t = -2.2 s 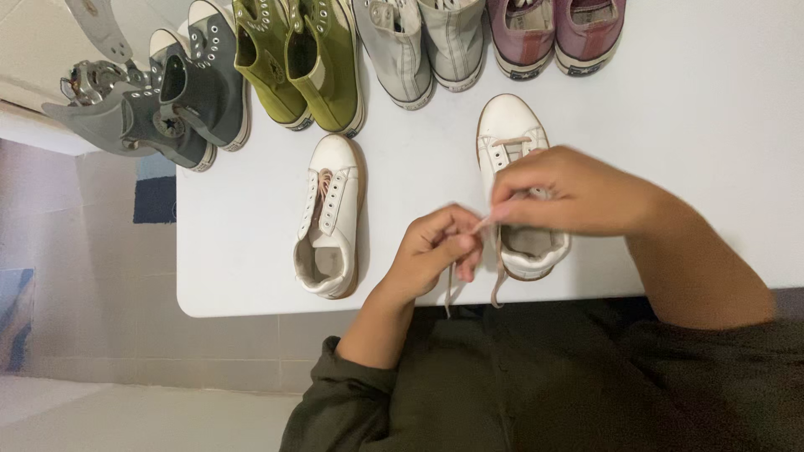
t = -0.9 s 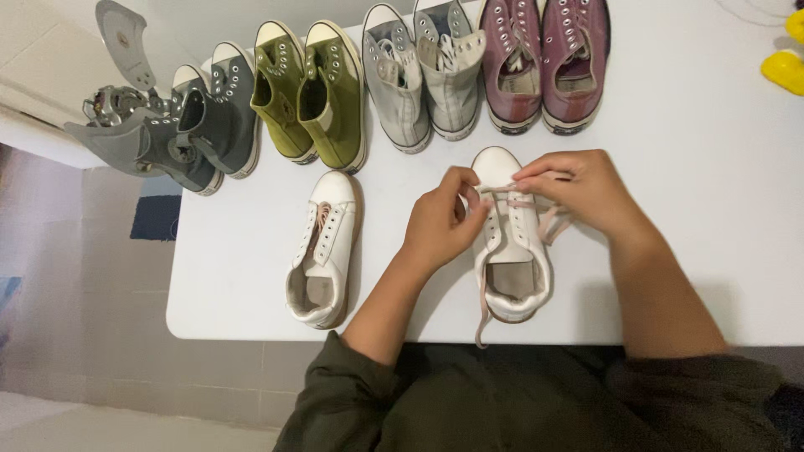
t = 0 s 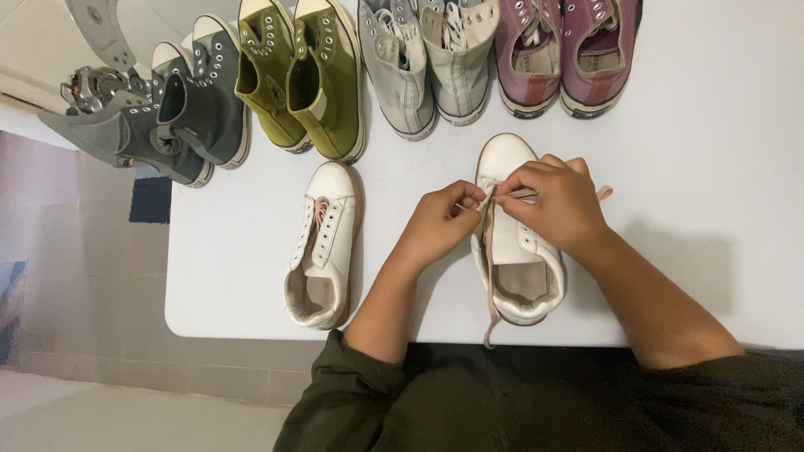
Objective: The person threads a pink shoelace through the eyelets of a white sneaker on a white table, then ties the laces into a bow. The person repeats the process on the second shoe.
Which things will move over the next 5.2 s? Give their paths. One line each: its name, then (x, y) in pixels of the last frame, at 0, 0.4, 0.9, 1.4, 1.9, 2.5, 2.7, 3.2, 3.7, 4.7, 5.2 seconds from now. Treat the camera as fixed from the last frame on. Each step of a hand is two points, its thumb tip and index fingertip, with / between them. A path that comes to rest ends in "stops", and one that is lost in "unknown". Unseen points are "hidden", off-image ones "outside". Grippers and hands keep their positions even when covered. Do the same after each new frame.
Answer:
pink shoelace: (499, 198) (498, 200) (501, 196) (476, 204) (498, 204) (477, 203) (479, 201) (484, 199) (481, 203) (501, 221) (541, 239)
left hand: (474, 215)/(481, 200) (473, 215)/(480, 200) (476, 189)/(475, 191) (271, 242)/(273, 231) (475, 213)/(478, 205) (322, 260)/(328, 265) (422, 236)/(405, 201) (468, 204)/(460, 212) (423, 222)/(423, 227) (496, 282)/(505, 253) (498, 231)/(513, 199)
right hand: (504, 203)/(507, 200) (498, 205)/(505, 199) (497, 203)/(513, 191) (513, 216)/(510, 177) (535, 172)/(519, 170) (529, 175)/(518, 176) (511, 221)/(519, 173) (539, 211)/(531, 187) (542, 213)/(529, 192) (526, 325)/(529, 313) (649, 360)/(621, 343)

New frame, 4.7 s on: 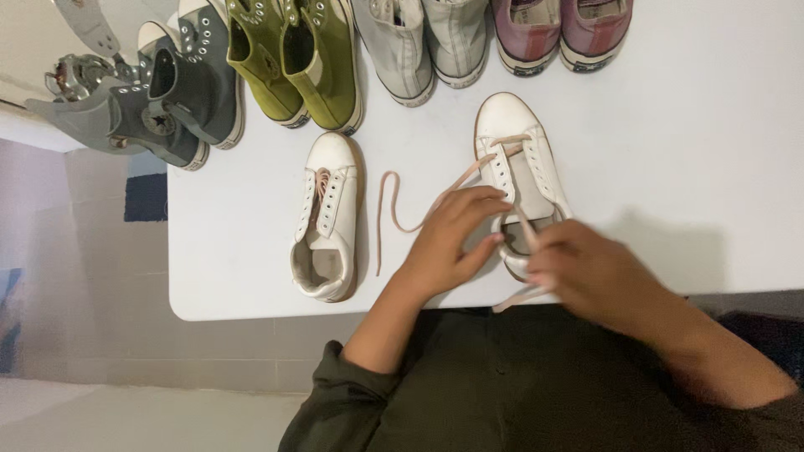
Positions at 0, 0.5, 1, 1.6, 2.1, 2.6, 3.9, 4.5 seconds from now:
pink shoelace: (504, 178) (546, 190) (561, 213) (529, 175) (505, 182) (518, 166) (519, 152) (521, 153)
left hand: (502, 238)/(509, 207) (502, 186)/(516, 153) (539, 199)/(534, 195) (567, 231)/(562, 226) (443, 157)/(445, 146) (523, 175)/(526, 183) (520, 155)/(517, 155) (528, 167)/(519, 146)
right hand: (533, 279)/(536, 269) (660, 299)/(630, 290) (639, 302)/(651, 290) (582, 223)/(582, 246) (707, 249)/(699, 273) (523, 202)/(555, 168) (560, 173)/(547, 149) (541, 149)/(547, 132)

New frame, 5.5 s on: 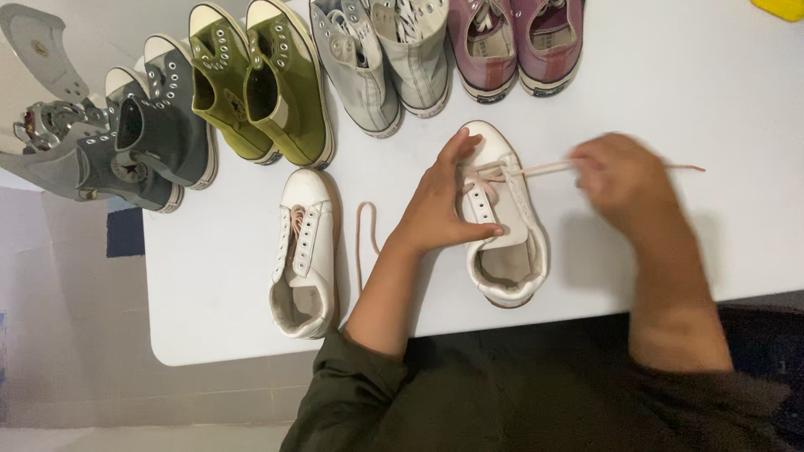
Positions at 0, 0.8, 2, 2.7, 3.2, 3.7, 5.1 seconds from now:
pink shoelace: (513, 175) (512, 179) (493, 171) (512, 179) (446, 214) (445, 210) (474, 181)
left hand: (499, 234)/(464, 128) (494, 233)/(486, 142) (463, 186)/(458, 201) (508, 195)/(529, 157) (411, 240)/(419, 237) (475, 277)/(471, 275) (466, 192)/(457, 189)
right hand: (575, 162)/(574, 155) (639, 169)/(642, 161) (524, 174)/(526, 189) (543, 181)/(565, 209) (684, 261)/(677, 279) (462, 289)/(487, 265) (490, 216)/(485, 189)

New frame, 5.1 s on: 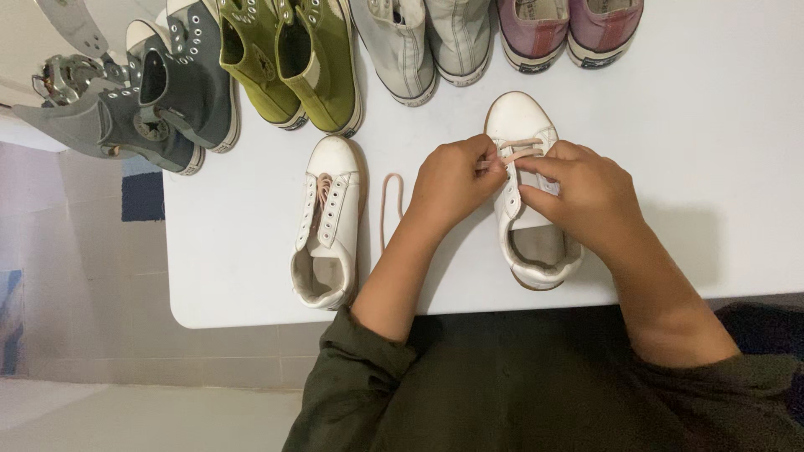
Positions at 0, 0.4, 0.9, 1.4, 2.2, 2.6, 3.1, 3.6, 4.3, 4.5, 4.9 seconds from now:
pink shoelace: (509, 156) (512, 154) (530, 149) (520, 153) (501, 182) (494, 171) (496, 174) (498, 167) stops
left hand: (499, 167)/(489, 164) (502, 166)/(499, 163) (524, 220)/(529, 153) (516, 212)/(516, 149) (538, 229)/(530, 208) (582, 346)/(576, 340) (503, 227)/(508, 207) (491, 177)/(481, 179) (489, 178)/(491, 177) stops
right hand: (522, 194)/(519, 165) (520, 184)/(519, 169) (531, 180)/(532, 172) (521, 181)/(523, 177) (542, 226)/(553, 202) (552, 192)/(547, 165) (524, 215)/(527, 202) (512, 167)/(513, 157) (516, 193)/(509, 181) (513, 180)/(510, 176) (507, 197)/(510, 184)

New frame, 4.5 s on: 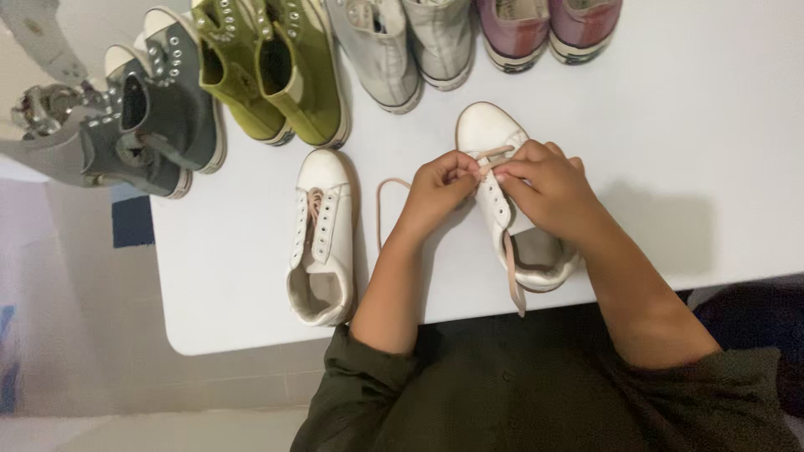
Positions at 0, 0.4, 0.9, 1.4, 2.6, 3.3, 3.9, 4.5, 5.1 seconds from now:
pink shoelace: (490, 168) (489, 166) (485, 165) (489, 168) (487, 171) (481, 174) (477, 170) (558, 144) (529, 162)
left hand: (477, 177)/(478, 175) (474, 175)/(477, 173) (479, 175)/(476, 178) (479, 178)/(481, 177) (480, 190)/(494, 162) (453, 175)/(458, 182) (434, 147)/(436, 160) (389, 154)/(394, 177) (502, 211)/(496, 197)
right hand: (499, 180)/(496, 176) (495, 197)/(497, 184) (502, 174)/(507, 188) (501, 184)/(497, 179) (520, 233)/(527, 233) (527, 221)/(546, 197) (506, 213)/(530, 168) (751, 65)/(729, 121) (575, 187)/(571, 170)

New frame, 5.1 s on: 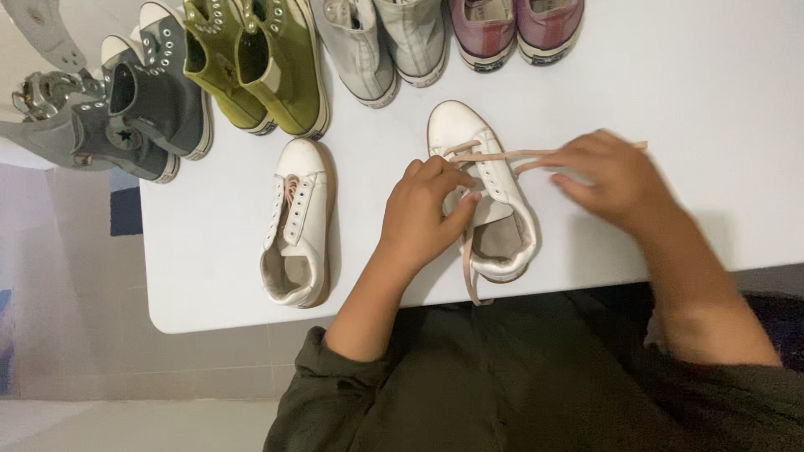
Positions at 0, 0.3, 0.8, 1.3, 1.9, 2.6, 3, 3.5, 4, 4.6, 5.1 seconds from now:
pink shoelace: (509, 156) (505, 157) (479, 159) (480, 163) (487, 155) (475, 156) (481, 155) (477, 156) (473, 185) stops
left hand: (475, 199)/(470, 186) (487, 201)/(480, 181) (488, 188)/(482, 170) (484, 185)/(479, 174) (479, 192)/(476, 187) (484, 198)/(473, 187) (484, 188)/(473, 184) (494, 240)/(491, 227) (501, 329)/(501, 309) (454, 164)/(450, 153) (459, 167)/(458, 151)
right hand: (553, 181)/(549, 165) (523, 184)/(526, 174) (498, 166)/(491, 155) (491, 171)/(492, 164) (503, 196)/(518, 194) (502, 195)/(525, 189) (504, 193)/(522, 191) (508, 190)/(522, 190) (500, 189)/(512, 187) (482, 164)/(485, 159) (495, 206)/(502, 171)

